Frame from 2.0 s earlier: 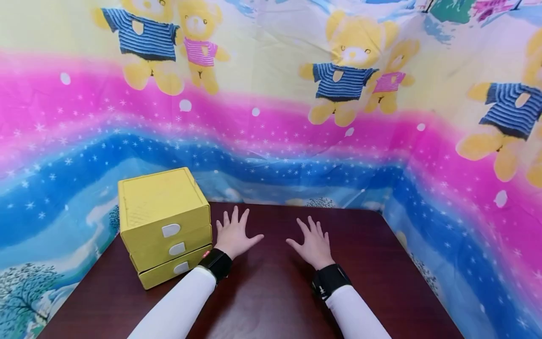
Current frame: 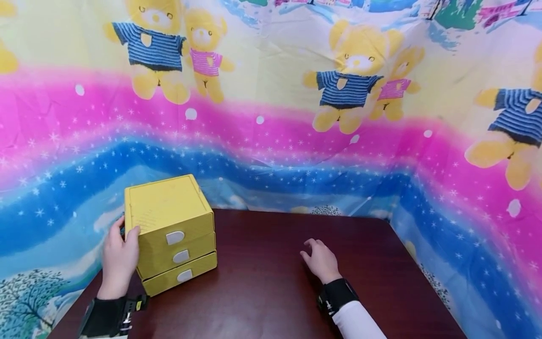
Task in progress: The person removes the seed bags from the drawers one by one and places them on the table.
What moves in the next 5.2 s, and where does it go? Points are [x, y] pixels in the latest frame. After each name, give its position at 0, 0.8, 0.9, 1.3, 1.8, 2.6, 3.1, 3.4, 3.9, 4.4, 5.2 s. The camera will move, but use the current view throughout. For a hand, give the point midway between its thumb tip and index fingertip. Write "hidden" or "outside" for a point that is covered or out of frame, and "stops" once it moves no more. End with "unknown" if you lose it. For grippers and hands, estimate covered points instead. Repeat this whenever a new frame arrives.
yellow three-drawer cabinet: [171, 231] [187, 228] [192, 228] [214, 225] [241, 222] [266, 221] [272, 220] [272, 219] [271, 217] [270, 213] [269, 212]
yellow drawer with white handle: [174, 234] [189, 232] [195, 232] [215, 229] [241, 226] [266, 224] [272, 223] [272, 223] [272, 222] [271, 218] [270, 217]
left hand: [126, 220] [146, 215] [152, 213] [178, 208] [209, 203] [238, 200] [245, 199] [245, 199] [245, 196] [244, 194] [243, 192]
right hand: [304, 251] [303, 252] [303, 251] [305, 250] [303, 247] [310, 239] [311, 226] [304, 222] [304, 219] [301, 216] [299, 215]

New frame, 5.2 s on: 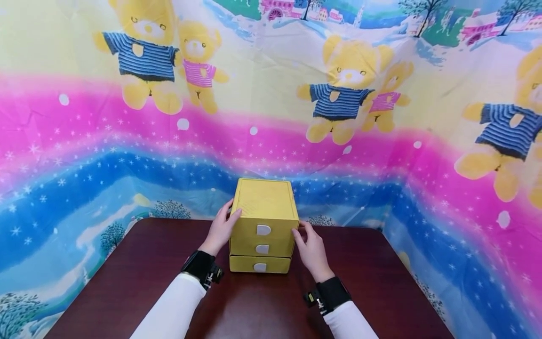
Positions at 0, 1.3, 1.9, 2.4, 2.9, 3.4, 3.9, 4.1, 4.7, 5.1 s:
yellow three-drawer cabinet: [264, 224] [264, 212] stops
yellow drawer with white handle: [264, 228] [264, 228] [264, 229] [264, 234] [264, 239] [265, 244] [265, 249] [265, 251] [263, 257] [264, 258]
right hand: [294, 226] [260, 236] [261, 236] [261, 242] [262, 249] [261, 259] [261, 268] [260, 271] [258, 281] [259, 281]

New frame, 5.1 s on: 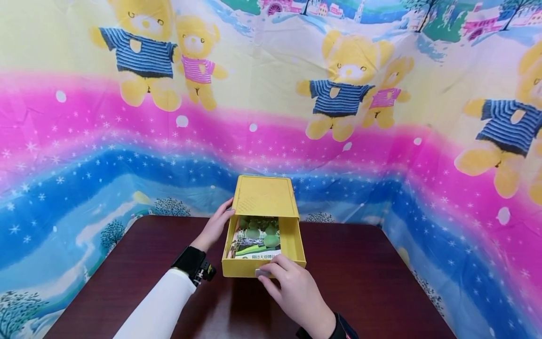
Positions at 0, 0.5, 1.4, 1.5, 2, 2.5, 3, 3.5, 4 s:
green seed bag: [257, 240] [257, 240] [257, 240] [257, 240] [250, 242] [247, 241] [247, 240] [253, 226] [271, 219]
right hand: [260, 279] [278, 253] [279, 256] [276, 258] [269, 259] [267, 262] [272, 248] [279, 230] [295, 215]

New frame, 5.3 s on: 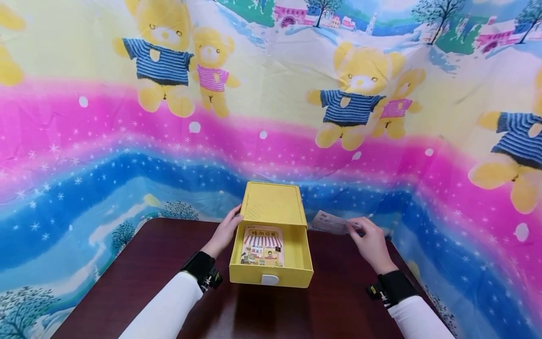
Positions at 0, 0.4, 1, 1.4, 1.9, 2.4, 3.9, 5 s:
green seed bag: [334, 223] [325, 235] [319, 251] [316, 257] [315, 260] [315, 258] [310, 267] [310, 267]
right hand: [350, 227] [338, 237] [329, 254] [328, 265] [323, 275] [320, 276] [320, 241] [275, 258]

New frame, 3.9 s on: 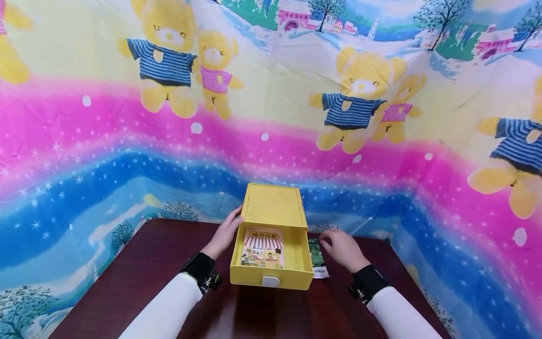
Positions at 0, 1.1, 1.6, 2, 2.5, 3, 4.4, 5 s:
pink striped seed bag: [263, 249] [263, 249] [260, 249] [258, 248] [260, 248] [261, 246] [284, 220] [320, 196]
right hand: [320, 243] [276, 259] [266, 262] [269, 264] [266, 268] [270, 262] [305, 217] [345, 199]

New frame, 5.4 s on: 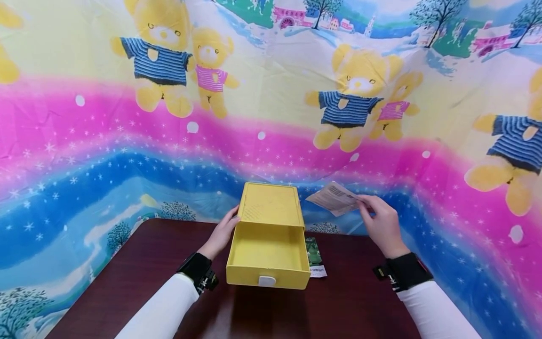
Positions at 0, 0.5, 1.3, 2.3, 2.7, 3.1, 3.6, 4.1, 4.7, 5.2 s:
pink striped seed bag: [335, 199] [341, 224] [336, 246] [335, 259] stops
right hand: [357, 202] [357, 226] [351, 252] [348, 279] [348, 281] [346, 280] [344, 277] [327, 263] [314, 259] [305, 267]

